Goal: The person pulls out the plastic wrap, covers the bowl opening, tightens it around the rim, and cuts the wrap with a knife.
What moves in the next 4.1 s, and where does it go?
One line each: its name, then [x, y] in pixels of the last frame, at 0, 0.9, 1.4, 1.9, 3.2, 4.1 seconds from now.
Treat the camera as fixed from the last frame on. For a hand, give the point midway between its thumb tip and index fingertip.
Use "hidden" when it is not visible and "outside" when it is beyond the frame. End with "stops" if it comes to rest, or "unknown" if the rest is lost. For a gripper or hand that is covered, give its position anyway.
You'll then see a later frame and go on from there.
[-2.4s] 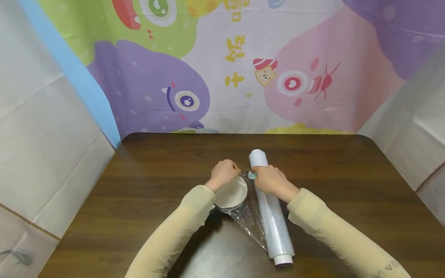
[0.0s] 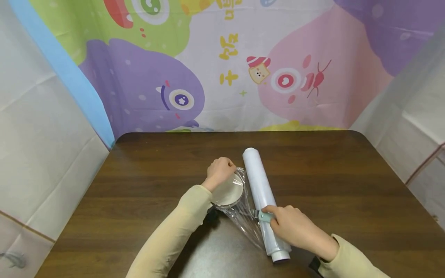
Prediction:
folding knife with mint green handle: [264, 216] [270, 248] [275, 262] [279, 267] [313, 199] [309, 190]
left hand: [231, 168] [231, 167] [231, 167] [231, 166] [220, 165] unknown
right hand: [263, 211] [270, 243] [273, 257] [280, 254] [310, 205] unknown

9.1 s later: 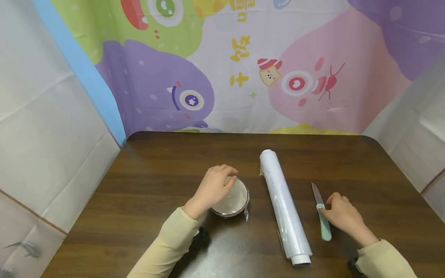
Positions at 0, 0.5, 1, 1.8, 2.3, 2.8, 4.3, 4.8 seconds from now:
folding knife with mint green handle: [321, 212] [320, 213] [317, 210] [275, 179] [258, 180] [258, 182] [258, 169] [262, 176]
left hand: [234, 174] [235, 176] [234, 176] [236, 164] [240, 168] [237, 171] [240, 162] [245, 170]
right hand: [316, 203] [313, 205] [309, 199] [266, 169] [252, 172] [251, 177] [251, 163] [252, 163]

